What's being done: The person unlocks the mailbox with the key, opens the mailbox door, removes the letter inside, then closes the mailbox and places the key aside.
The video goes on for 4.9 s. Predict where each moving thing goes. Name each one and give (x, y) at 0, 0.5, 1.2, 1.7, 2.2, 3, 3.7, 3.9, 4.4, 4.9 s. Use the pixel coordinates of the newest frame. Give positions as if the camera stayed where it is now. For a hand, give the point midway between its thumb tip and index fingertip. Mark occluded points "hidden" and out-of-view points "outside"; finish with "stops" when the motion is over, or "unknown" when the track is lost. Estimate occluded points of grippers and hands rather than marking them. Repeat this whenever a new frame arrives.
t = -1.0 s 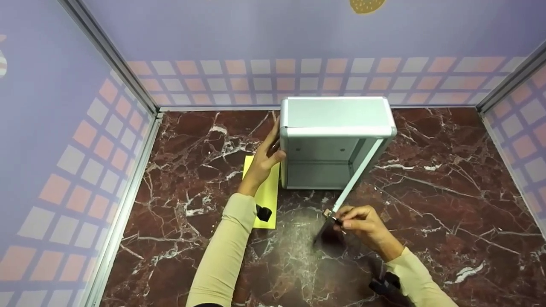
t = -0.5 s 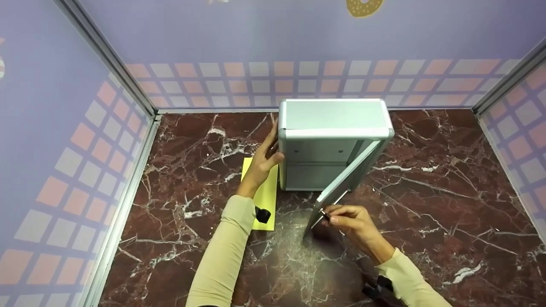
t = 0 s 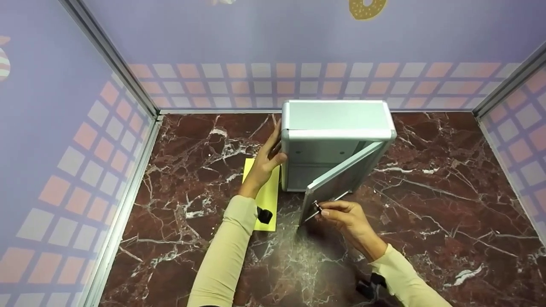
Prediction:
mailbox door with red lettering: (338, 182) (335, 180) (333, 174) (331, 172) (331, 169) stops
small key with black head: (319, 207) (313, 203) (307, 195) (303, 188) (300, 182) (301, 178) stops
right hand: (319, 205) (315, 200) (308, 192) (304, 185) (301, 180) (300, 176) stops

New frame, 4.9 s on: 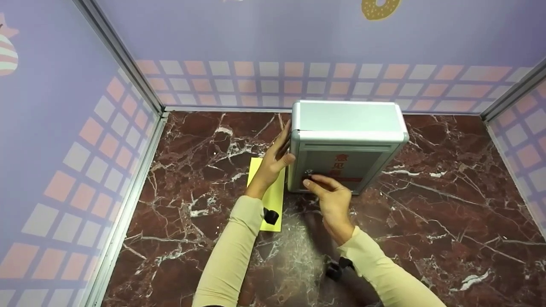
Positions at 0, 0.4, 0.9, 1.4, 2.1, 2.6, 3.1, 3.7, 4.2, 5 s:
small key with black head: (309, 177) (309, 177) (308, 177) (308, 176) (309, 179) (308, 188) (305, 203) (294, 217) (295, 222) hidden
right hand: (305, 175) (304, 175) (304, 174) (304, 176) (305, 181) (305, 189) (301, 203) (289, 214) (285, 217) unknown

